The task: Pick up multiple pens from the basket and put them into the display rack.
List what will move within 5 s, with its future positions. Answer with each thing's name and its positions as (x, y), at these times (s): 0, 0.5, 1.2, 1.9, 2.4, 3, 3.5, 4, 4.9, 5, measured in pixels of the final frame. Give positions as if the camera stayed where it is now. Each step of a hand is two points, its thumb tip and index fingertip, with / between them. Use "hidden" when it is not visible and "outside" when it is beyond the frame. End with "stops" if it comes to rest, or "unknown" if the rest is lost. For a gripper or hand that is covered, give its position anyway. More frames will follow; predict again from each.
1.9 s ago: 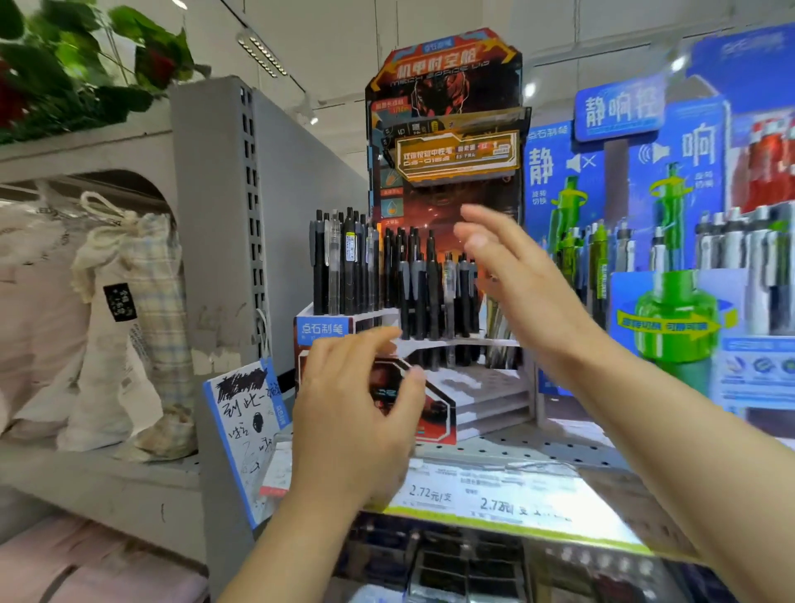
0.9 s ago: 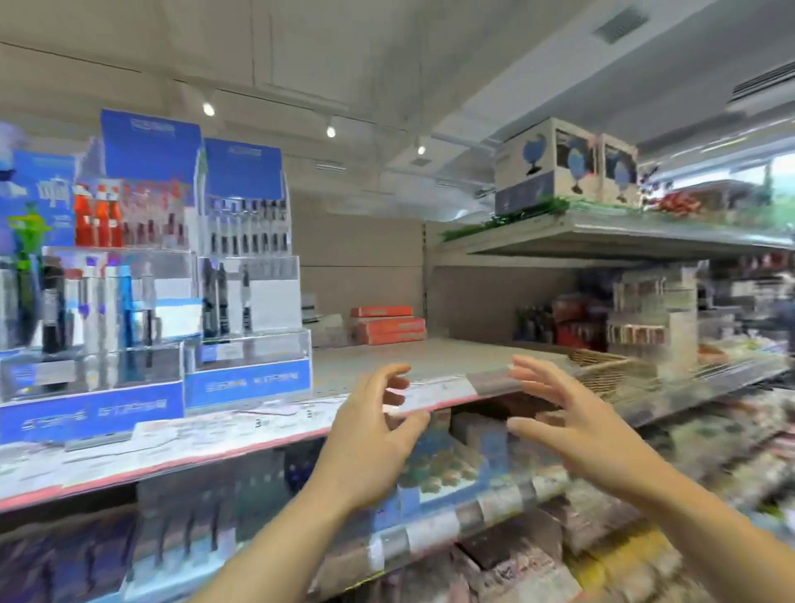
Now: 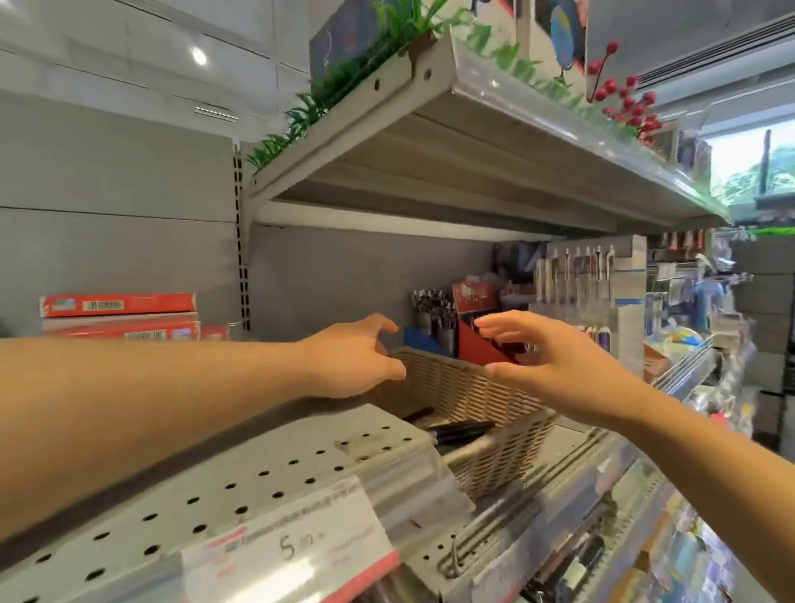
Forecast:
black pen with grey collar: hidden (415, 415) (409, 391) (423, 373) (425, 370) hidden hidden hidden hidden hidden
black click pen: hidden hidden (425, 436) (423, 437) (413, 394) (424, 370) hidden hidden hidden hidden
clear click pen: hidden hidden hidden hidden (400, 430) (400, 430) (382, 409) (409, 363) (422, 375) (422, 375)
clear click pen: hidden hidden hidden hidden hidden (411, 441) (411, 441) (411, 441) (392, 439) (375, 430)
left hand: (408, 365)/(401, 323) (395, 427)/(378, 415) (397, 385)/(393, 386) (414, 429)/(407, 435) (400, 381)/(400, 377) (388, 375)/(388, 379) (381, 407)/(375, 410) (418, 354)/(410, 346) (388, 431)/(381, 428) (381, 428)/(381, 421)
right hand: (477, 369)/(467, 320) (447, 381)/(410, 347) (407, 390)/(395, 383) (413, 369)/(402, 365) (413, 366)/(399, 355) (412, 360)/(414, 363) (411, 360)/(412, 357) (408, 370)/(412, 365) (410, 371)/(414, 372) (409, 371)/(413, 372)

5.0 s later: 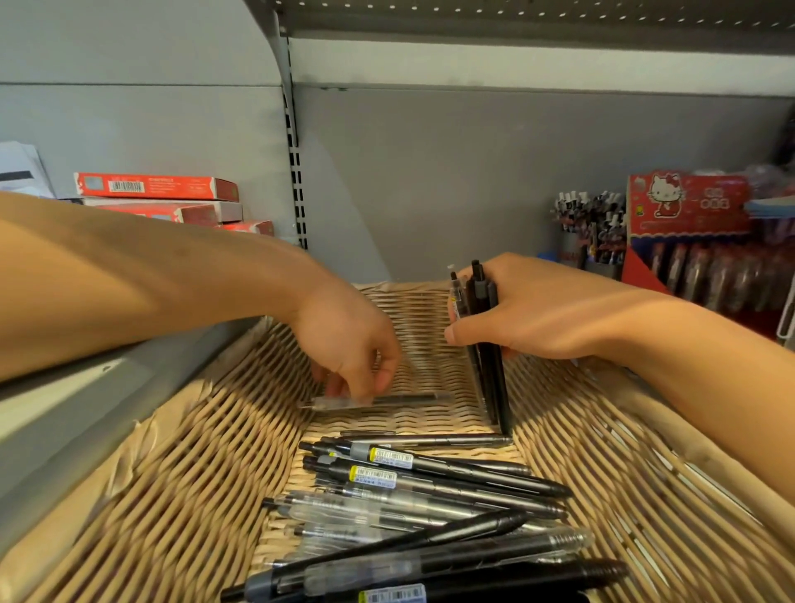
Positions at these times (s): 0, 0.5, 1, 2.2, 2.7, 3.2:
clear click pen: (376, 402) (447, 338) hidden hidden hidden hidden
dark glossy pen: (422, 440) (422, 440) (422, 440) (474, 337) hidden hidden
black pen with barcode label: (437, 468) (437, 468) (437, 468) (437, 468) (446, 405) (453, 353)
left hand: (370, 404)/(374, 394) (453, 299)/(459, 280) (430, 346)/(429, 356) (455, 305)/(450, 275) unknown
right hand: (433, 324)/(451, 327) (430, 329)/(443, 323) (449, 315)/(452, 310) (437, 332)/(455, 334) (450, 339)/(458, 328) (435, 328)/(447, 324)

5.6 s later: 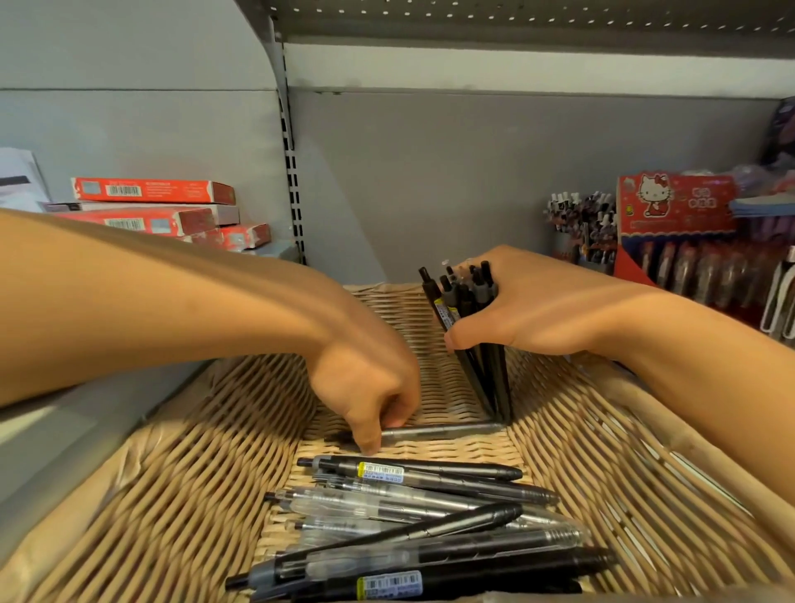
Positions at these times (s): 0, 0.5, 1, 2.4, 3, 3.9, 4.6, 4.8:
bunch of pens: (477, 338) (484, 322) (483, 312) outside hidden hidden hidden hidden
dark glossy pen: hidden (455, 344) (447, 322) hidden hidden hidden hidden hidden
right hand: (442, 335)/(451, 318) (444, 317)/(437, 302) (438, 297)/(430, 284) outside unknown

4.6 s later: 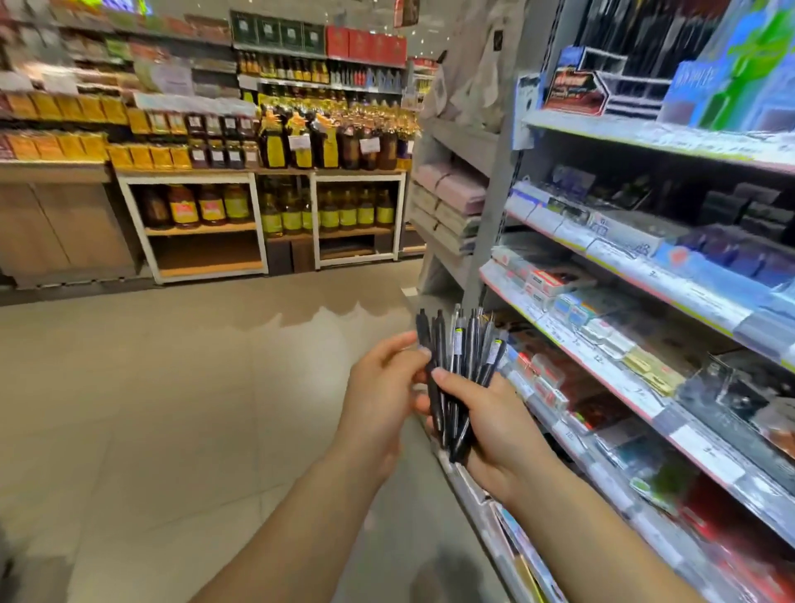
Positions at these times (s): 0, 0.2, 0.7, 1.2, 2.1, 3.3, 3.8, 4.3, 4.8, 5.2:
bunch of pens: (462, 379) (471, 283) (534, 154) (630, 22) outside (686, 10) (695, 5) (699, 7) (692, 11) (690, 15)
black click pen: (430, 373) (447, 278) (483, 116) (575, 26) (653, 7) hidden hidden hidden hidden hidden
black click pen: hidden hidden hidden hidden hidden (664, 9) outside (631, 26) (630, 32) (632, 33)
left hand: (425, 353)/(429, 336) (449, 262)/(443, 240) (487, 106)/(482, 82) (581, 20)/outside outside outside outside outside outside outside/(631, 12)
right hand: (431, 374)/(420, 360) (448, 278)/(441, 275) (515, 156)/(512, 166) (607, 26)/(613, 29) outside/(690, 5) (659, 18)/(660, 15) (663, 18)/(666, 16) (671, 13)/(673, 14) (669, 17)/(670, 15) (667, 20)/(667, 22)

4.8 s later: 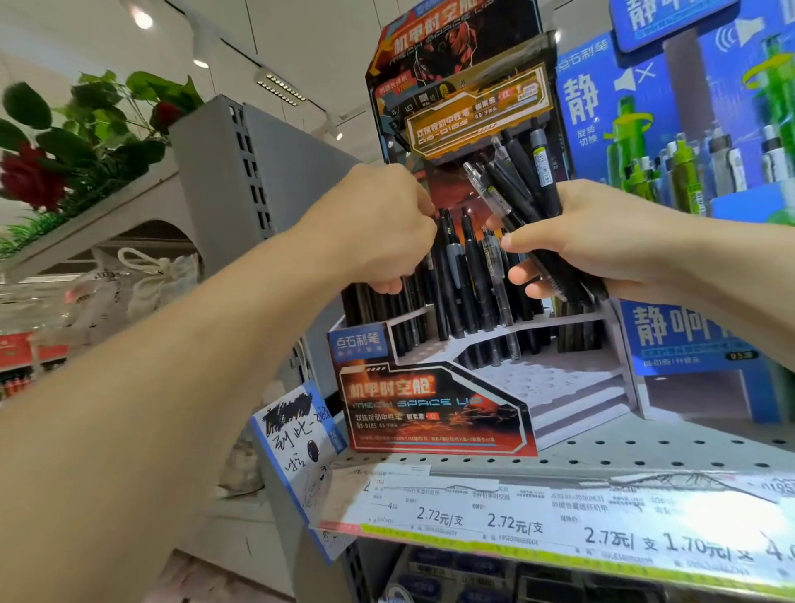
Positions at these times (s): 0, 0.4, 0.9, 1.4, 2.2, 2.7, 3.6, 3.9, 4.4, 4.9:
bunch of pens: (537, 221) (535, 228) (534, 233) (521, 239) (527, 238) (531, 236) (511, 252) (538, 218) (538, 226) (536, 229)
clear click pen: hidden hidden (490, 230) (480, 257) (392, 258) (413, 292) (426, 287) (430, 286) (430, 286) hidden
black pen with grey collar: hidden hidden hidden hidden hidden hidden (479, 282) (430, 255) (400, 275) (438, 276)
left hand: (413, 214)/(427, 217) (409, 227)/(404, 247) (428, 258)/(423, 260) (447, 220)/(438, 194) (362, 221)/(332, 187) (398, 238)/(395, 212) (420, 244)/(419, 227) (367, 227)/(365, 212) (362, 227)/(356, 200) (428, 223)/(441, 199)
right hand: (497, 238)/(497, 236) (495, 243)/(494, 245) (490, 254)/(485, 246) (478, 267)/(458, 260) (487, 259)/(479, 256) (487, 256)/(475, 248) (470, 286)/(464, 297) (485, 243)/(468, 252) (489, 233)/(492, 229) (493, 248)/(493, 246)

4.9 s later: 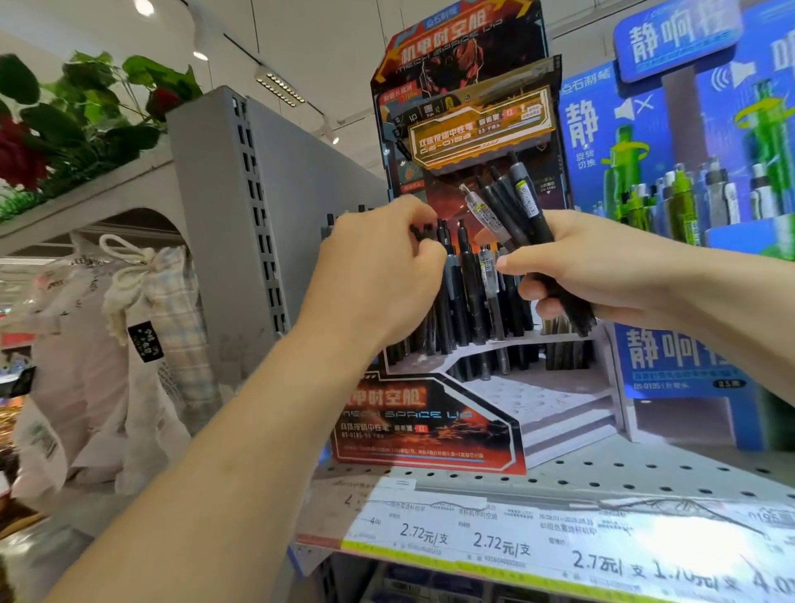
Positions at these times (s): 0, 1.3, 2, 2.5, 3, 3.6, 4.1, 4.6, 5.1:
bunch of pens: (534, 246) (540, 240) (532, 254) (531, 261) (523, 264) (533, 250) (525, 266) (525, 268) (501, 255)
clear click pen: (497, 230) (399, 234) (415, 302) hidden hidden hidden hidden hidden hidden
black click pen: hidden hidden (506, 252) (510, 270) (479, 271) (381, 245) (418, 290) hidden hidden
left hand: (428, 232)/(442, 209) (355, 172)/(328, 142) (409, 200)/(404, 166) (421, 239)/(426, 217) (401, 261)/(424, 217) (349, 210)/(321, 162) (412, 242)/(420, 187) (433, 265)/(443, 215) (432, 233)/(440, 229)
right hand: (491, 261)/(490, 259) (485, 233)/(462, 250) (494, 250)/(473, 234) (484, 263)/(478, 272) (473, 271)/(463, 280) (479, 234)/(461, 244) (484, 240)/(461, 248) (490, 261)/(466, 259) (465, 259)/(439, 268)

